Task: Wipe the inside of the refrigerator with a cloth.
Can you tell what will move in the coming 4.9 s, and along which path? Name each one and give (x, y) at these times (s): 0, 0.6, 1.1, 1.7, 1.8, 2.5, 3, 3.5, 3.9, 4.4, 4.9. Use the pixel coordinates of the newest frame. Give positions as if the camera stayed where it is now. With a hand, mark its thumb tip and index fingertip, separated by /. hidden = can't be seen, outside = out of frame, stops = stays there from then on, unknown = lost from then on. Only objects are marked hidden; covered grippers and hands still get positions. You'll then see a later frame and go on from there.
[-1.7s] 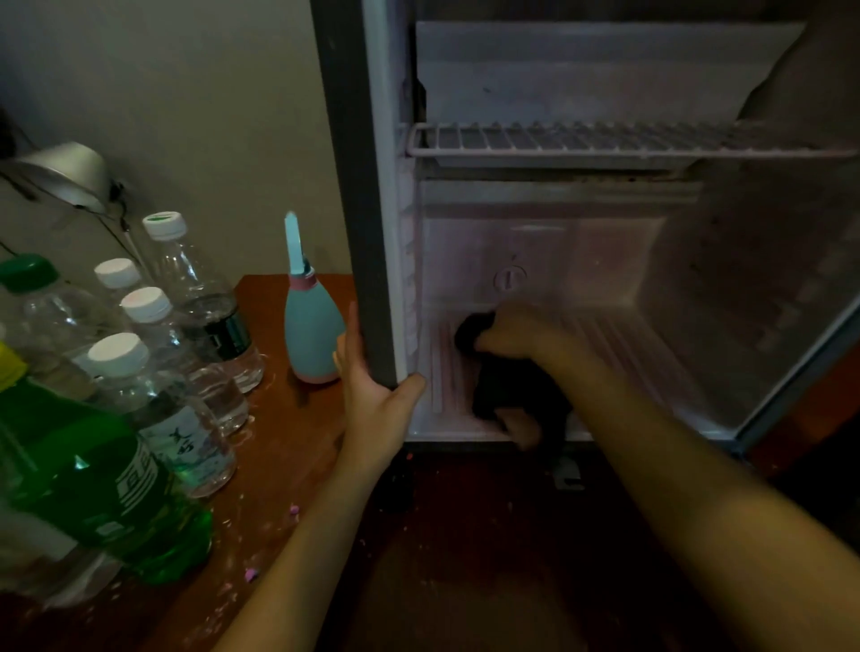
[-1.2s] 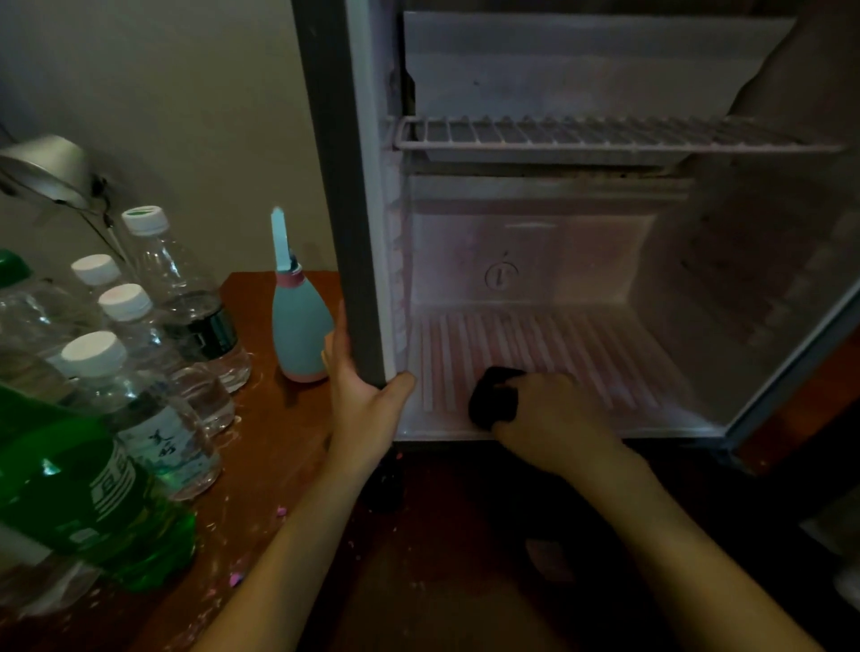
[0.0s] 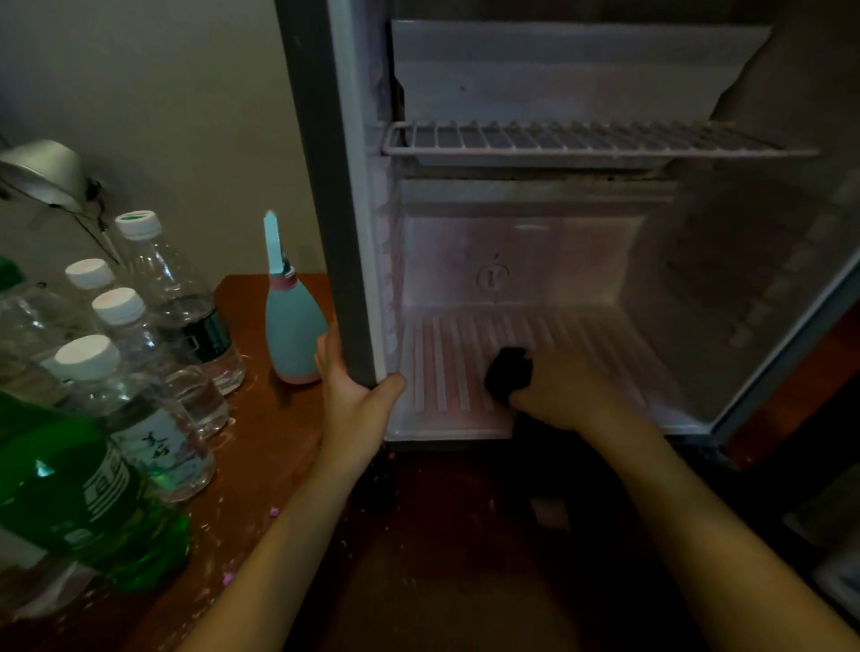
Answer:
dark green cloth: (540, 444) (545, 428) (509, 355) (583, 484) (576, 486) (513, 363) (441, 372) (443, 381) (446, 320) (453, 342) (468, 390)
left hand: (405, 374)/(358, 317) (407, 372)/(356, 316) (404, 373)/(355, 316) (441, 433)/(358, 370) (481, 452)/(424, 398) (505, 378)/(520, 330) (567, 382)/(567, 361) (562, 403)/(571, 377) (540, 309)/(523, 314) (572, 341)/(544, 340) (589, 431)/(608, 405)
right hand: (507, 384)/(517, 375) (502, 372)/(513, 364) (475, 317)/(487, 283) (580, 426)/(567, 427) (596, 435)/(567, 437) (623, 422)/(636, 386) (617, 431)/(616, 400) (646, 420)/(632, 403) (656, 419)/(640, 399) (649, 416)/(630, 398) (667, 412)/(646, 396)

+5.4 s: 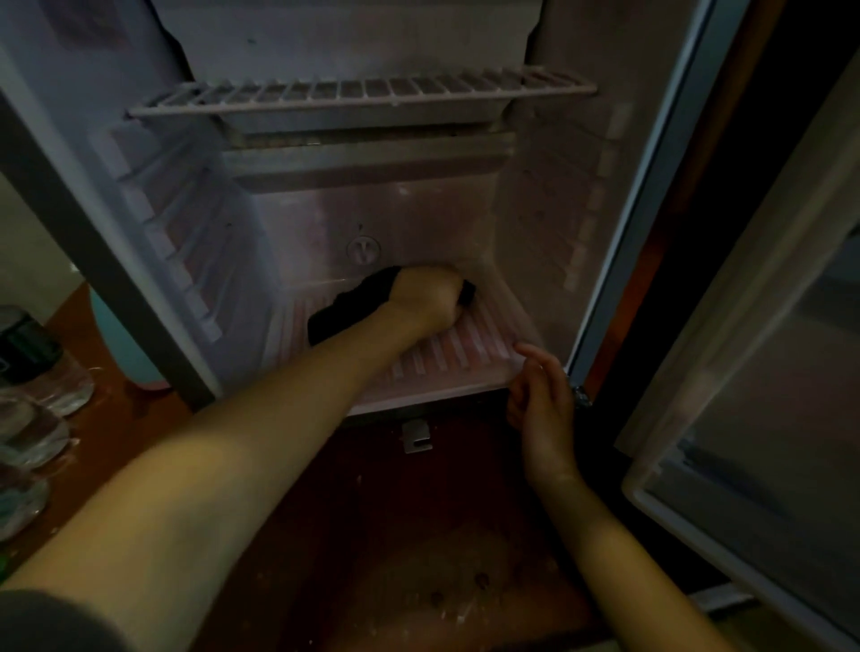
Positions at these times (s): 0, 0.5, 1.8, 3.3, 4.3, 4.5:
dark green cloth: (360, 301) (368, 288) (405, 313) (433, 404) (461, 367) (384, 375)
left hand: (463, 291)/(444, 298) (467, 271)/(446, 281) (515, 324)/(495, 322) (400, 280)/(431, 283) (120, 337)/(69, 304) (123, 349)/(58, 313)
right hand: (529, 357)/(510, 347) (534, 357)/(512, 347) (535, 369)/(512, 382) (497, 366)/(494, 309) (443, 405)/(445, 345) (354, 433)/(342, 368)

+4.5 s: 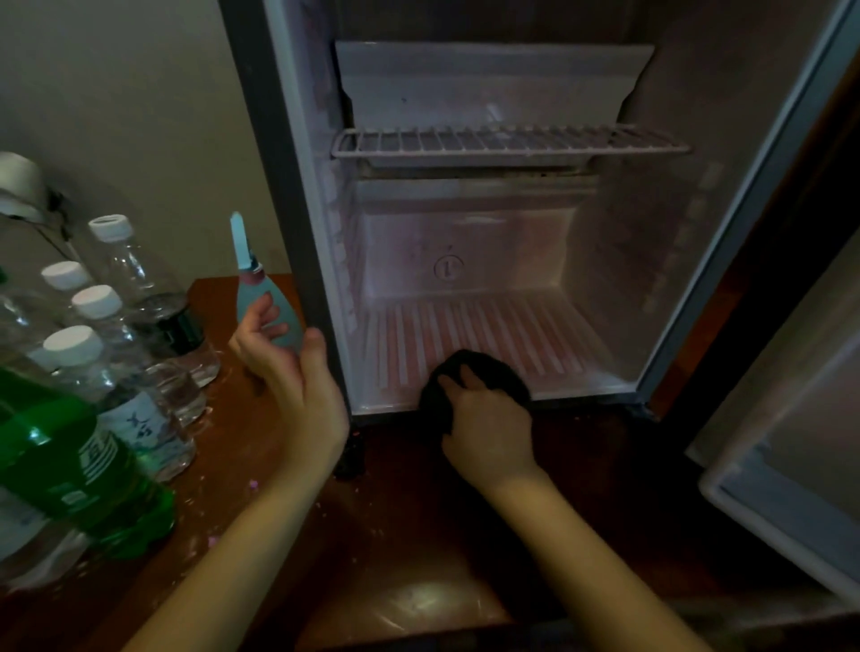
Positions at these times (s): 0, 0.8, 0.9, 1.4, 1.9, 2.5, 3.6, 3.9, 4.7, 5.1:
dark green cloth: (477, 375) (495, 392) (506, 408) (425, 354) (423, 342) (466, 343) (553, 335) (559, 366) (490, 340) (577, 430)
left hand: (312, 329)/(270, 298) (444, 369)/(444, 353) (483, 397)/(481, 373) (357, 330)/(279, 284) (360, 325)/(297, 278) (363, 329)/(301, 275) (362, 328)/(300, 275) (363, 330)/(299, 278) stops
right hand: (450, 423)/(440, 366) (587, 375)/(501, 364) (546, 363)/(513, 356) (413, 382)/(393, 360) (372, 327)/(376, 291) (403, 315)/(404, 294) (517, 314)/(523, 302) (547, 344)/(563, 333) (494, 348)/(488, 329) (586, 387)/(566, 367)

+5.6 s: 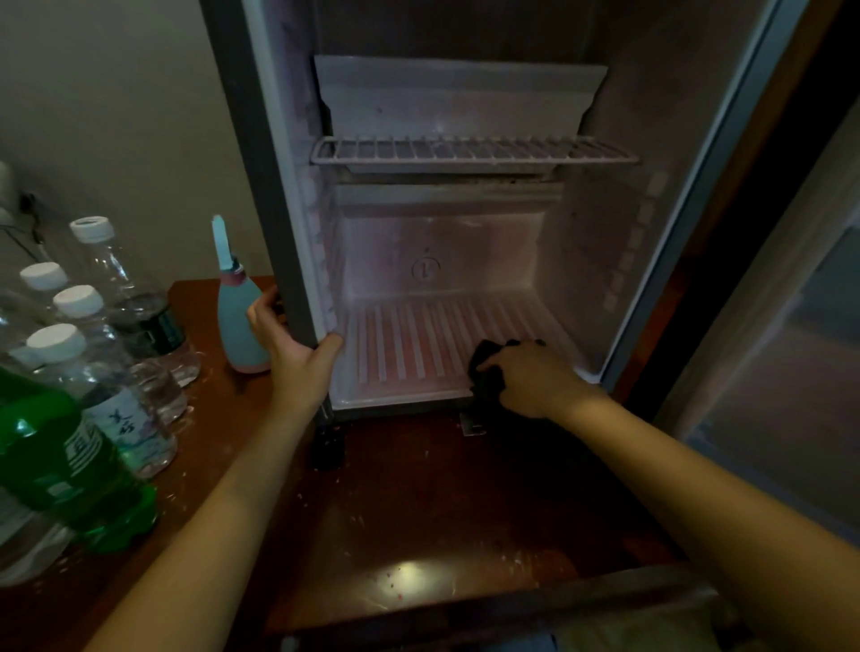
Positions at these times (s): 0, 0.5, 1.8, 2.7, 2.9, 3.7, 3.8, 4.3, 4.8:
dark green cloth: (492, 387) (534, 441) (394, 358) (393, 326) (395, 333) (359, 382) (380, 403) (459, 327) (512, 350)
left hand: (339, 327)/(282, 287) (374, 349)/(385, 335) (344, 329)/(286, 274) (342, 328)/(290, 282) stops
right hand: (495, 383)/(478, 363) (541, 415)/(491, 398) (386, 391)/(380, 353) (351, 302)/(362, 303) (354, 326)/(361, 310) (365, 417)/(372, 404) (380, 438)/(373, 408) (430, 309)/(440, 298) (494, 342)/(515, 322)

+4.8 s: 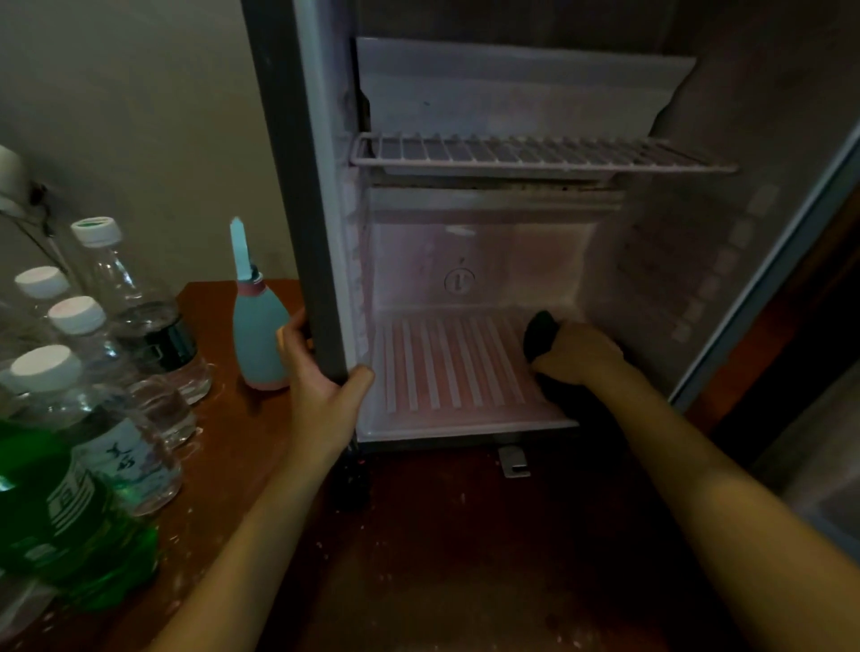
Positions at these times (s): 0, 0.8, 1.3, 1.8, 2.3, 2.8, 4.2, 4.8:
dark green cloth: (554, 376) (583, 400) (432, 422) (469, 368) (388, 333) (391, 359) (391, 334) (383, 414)
left hand: (373, 361)/(319, 304) (374, 357)/(321, 307) (375, 359)/(321, 304) (332, 270)/(315, 252) (308, 287)/(306, 274) (308, 286)/(303, 268) (314, 282)/(306, 262) (327, 290)/(295, 267)
right hand: (536, 366)/(558, 344) (554, 374)/(590, 365) (430, 457)/(449, 410) (466, 340)/(473, 319) (379, 299)/(382, 291) (375, 333)/(377, 322) (374, 299)/(375, 290) (355, 424)/(363, 405)

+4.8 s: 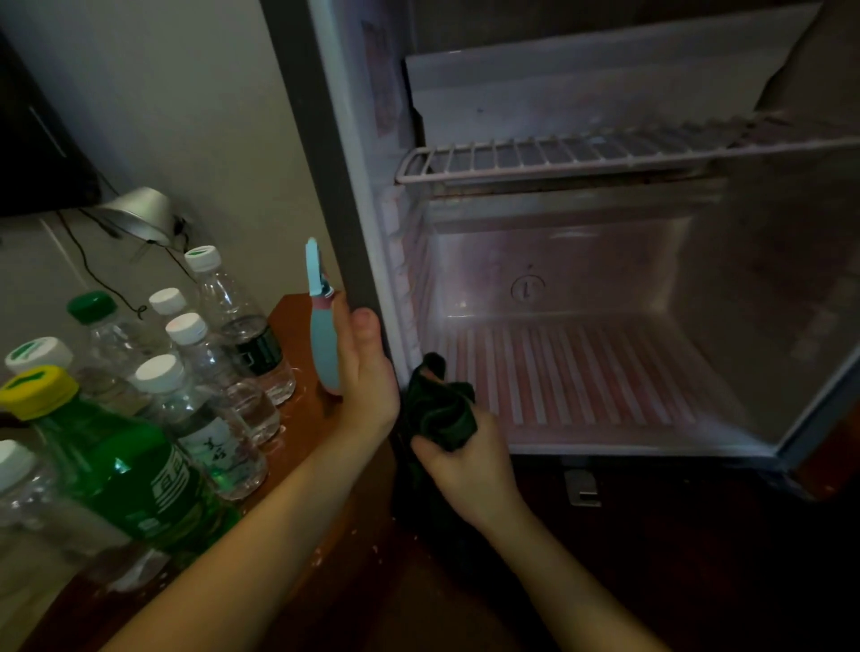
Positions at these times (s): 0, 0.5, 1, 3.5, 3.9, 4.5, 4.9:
dark green cloth: (433, 428) (571, 448) (554, 355) (712, 338) (666, 358) (574, 397) (627, 256)
left hand: (366, 309)/(355, 283) (445, 384)/(445, 356) (557, 290)/(547, 290) (728, 304)/(699, 286) unknown
right hand: (406, 436)/(412, 418) (589, 413)/(600, 440) (612, 387)/(599, 374) (684, 423)/(671, 392) unknown

